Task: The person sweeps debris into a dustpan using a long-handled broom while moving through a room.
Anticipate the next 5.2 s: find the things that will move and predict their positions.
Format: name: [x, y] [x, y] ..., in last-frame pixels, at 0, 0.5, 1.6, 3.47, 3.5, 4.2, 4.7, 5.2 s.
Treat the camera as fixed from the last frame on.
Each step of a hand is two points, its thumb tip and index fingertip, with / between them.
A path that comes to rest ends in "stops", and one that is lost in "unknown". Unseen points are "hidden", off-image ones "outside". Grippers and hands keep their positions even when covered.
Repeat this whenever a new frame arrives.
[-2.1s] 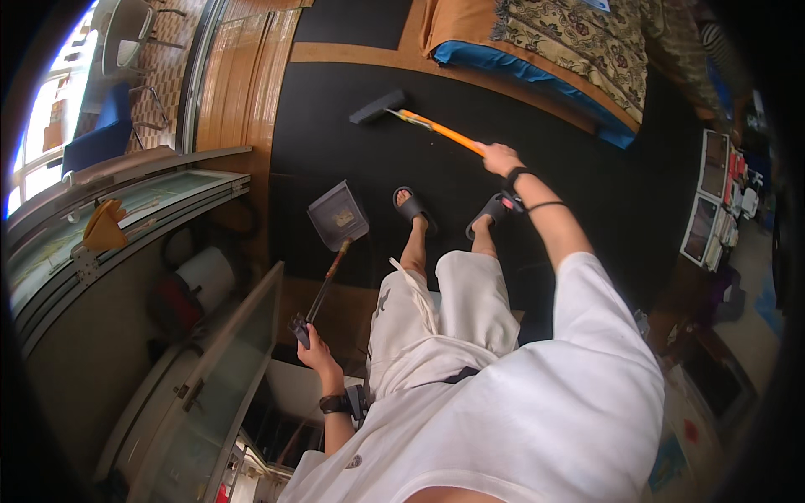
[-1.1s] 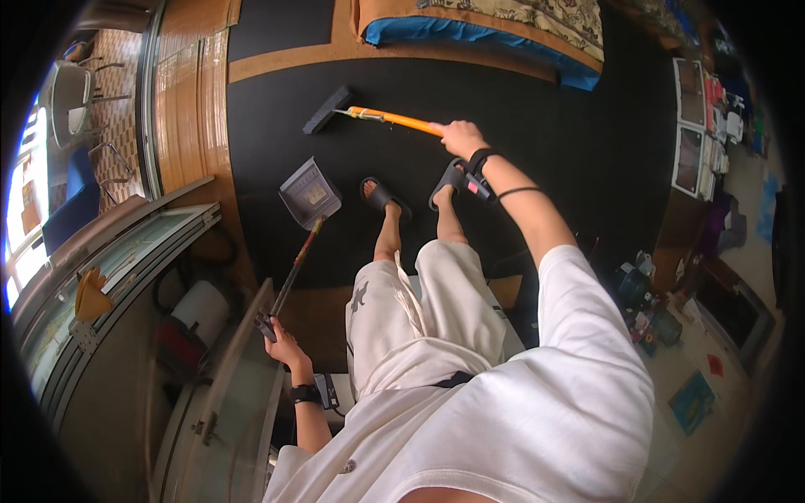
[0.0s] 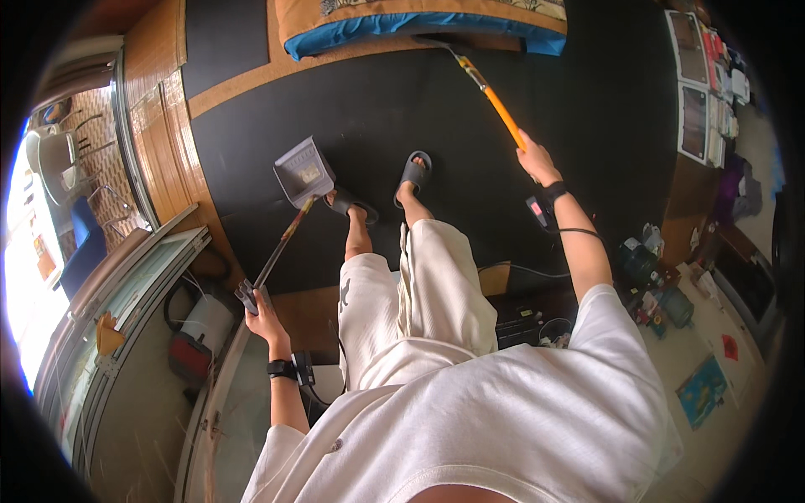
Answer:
broom with orange handle: [485, 89] [481, 143] [414, 176] [331, 180] [331, 181] [325, 178] [429, 142] [346, 188]
gray long-handled dustpan: [304, 176] [323, 150] [289, 160] [286, 163] [288, 163] [288, 163] [278, 169] [260, 178]
left hand: [255, 291]/[262, 298] [262, 261]/[261, 267] [258, 217]/[247, 214] [293, 186]/[283, 180] [294, 186]/[284, 180] [293, 181]/[284, 175] [251, 209]/[238, 200] [257, 224]/[247, 218]
right hand: [519, 149]/[521, 129] [533, 203]/[529, 180] [443, 249]/[450, 230] [364, 238]/[368, 218] [365, 236]/[368, 218] [358, 231]/[358, 215] [454, 216]/[462, 192] [363, 255]/[368, 235]

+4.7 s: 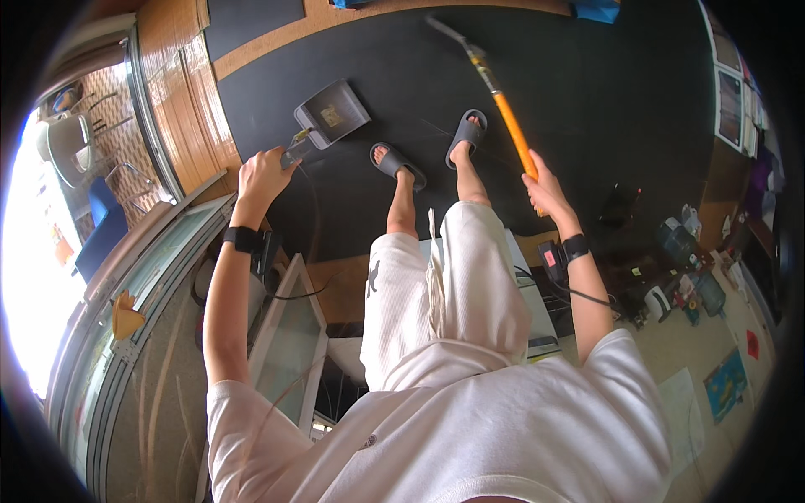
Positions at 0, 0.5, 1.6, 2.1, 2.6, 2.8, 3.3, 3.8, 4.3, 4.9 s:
broom with orange handle: [497, 96] [404, 142] [514, 129] [417, 145] [473, 100] [460, 63] [337, 40] [336, 83] [286, 79] [224, 123]
gray long-handled dustpan: [330, 117] [306, 128] [300, 127] [304, 126] [315, 126] [316, 148] [327, 187] [320, 193] [315, 191] [413, 169]
left hand: [297, 161]/[280, 153] [302, 180]/[290, 174] [310, 166]/[297, 162] [307, 173]/[297, 165] [274, 248]/[264, 250] [295, 288]/[300, 295] [365, 307]/[373, 310] [372, 303]/[380, 305] [394, 280]/[410, 284] [587, 189]/[594, 178]
right hand: [524, 175]/[532, 151] [424, 215]/[428, 194] [507, 190]/[516, 179] [434, 218]/[442, 205] [513, 180]/[517, 154] [517, 133]/[514, 105] [407, 53]/[407, 39] [410, 88]/[394, 70] [341, 28]/[327, 27] [243, 71]/[233, 79]

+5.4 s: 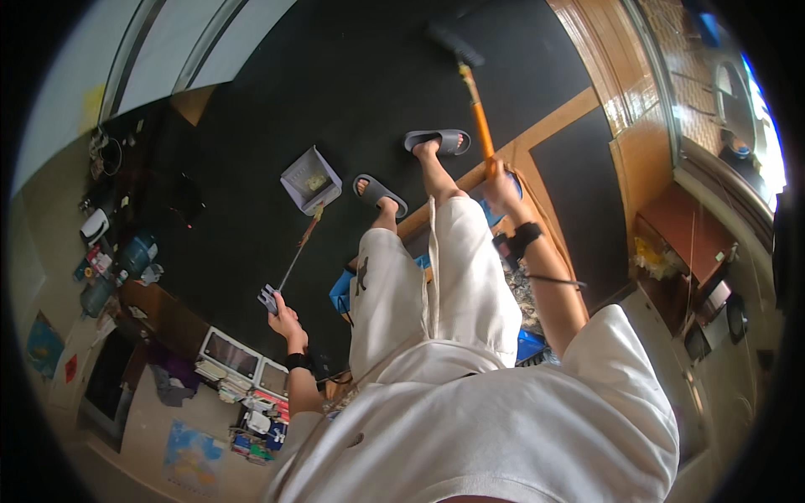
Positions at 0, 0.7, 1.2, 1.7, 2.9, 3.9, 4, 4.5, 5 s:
broom with orange handle: [477, 104] [418, 104] [372, 0] [411, 57] [415, 108] [454, 138] [437, 157] [435, 162] [429, 109]
gray long-handled dustpan: [311, 182] [299, 204] [300, 199] [301, 200] [298, 220] [309, 215] [309, 217] [311, 228] [316, 234]
left hand: [274, 291]/[283, 300] [295, 285]/[302, 289] [314, 290]/[314, 292] [319, 282]/[318, 286] [320, 285]/[320, 289] [317, 281]/[317, 286] [317, 277]/[316, 282] [326, 257]/[325, 261] [326, 292]/[327, 293]
right hand: [488, 182]/[493, 156] [475, 175]/[475, 148] [433, 38]/[428, 18] [503, 86]/[481, 67] [513, 119]/[486, 103] [479, 207]/[483, 187] [466, 221]/[470, 199] [463, 212]/[468, 196] [456, 145]/[459, 135]

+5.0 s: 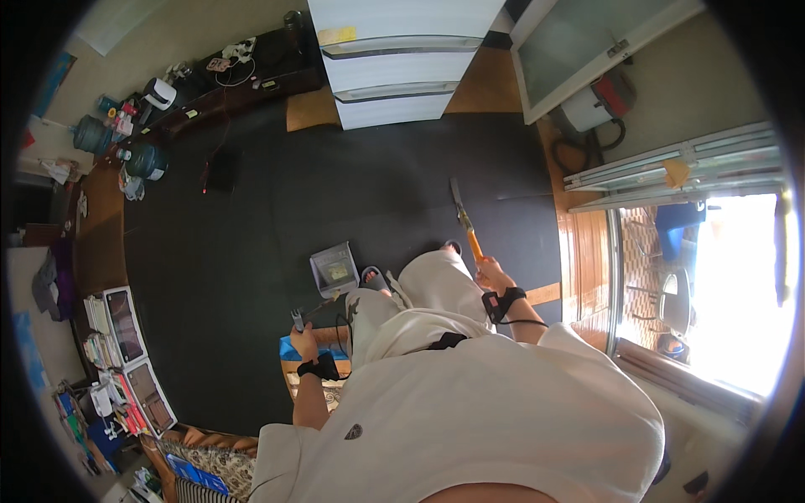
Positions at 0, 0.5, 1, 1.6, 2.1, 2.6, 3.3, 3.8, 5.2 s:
broom with orange handle: [469, 230] [461, 155] [419, 149] [449, 189] [411, 137] [426, 191] [419, 164] [436, 221] [449, 192]
gray long-handled dustpan: [335, 272] [341, 262] [370, 248] [386, 264] [373, 261] [382, 272] [372, 273] [388, 268] [383, 246]
left hand: [308, 322]/[306, 326] [343, 338]/[344, 342] [412, 367]/[419, 374] [401, 353]/[405, 358] [412, 362]/[416, 368] [423, 367]/[426, 372] [420, 369]/[423, 373] [421, 363]/[419, 367] [397, 342]/[403, 348]
right hand: [475, 260]/[478, 257] [474, 182]/[478, 182] [431, 187]/[436, 176] [487, 196]/[481, 193] [447, 160]/[443, 156] [463, 204]/[456, 197] [459, 171]/[454, 169] [472, 212]/[460, 213] [497, 193]/[486, 192]

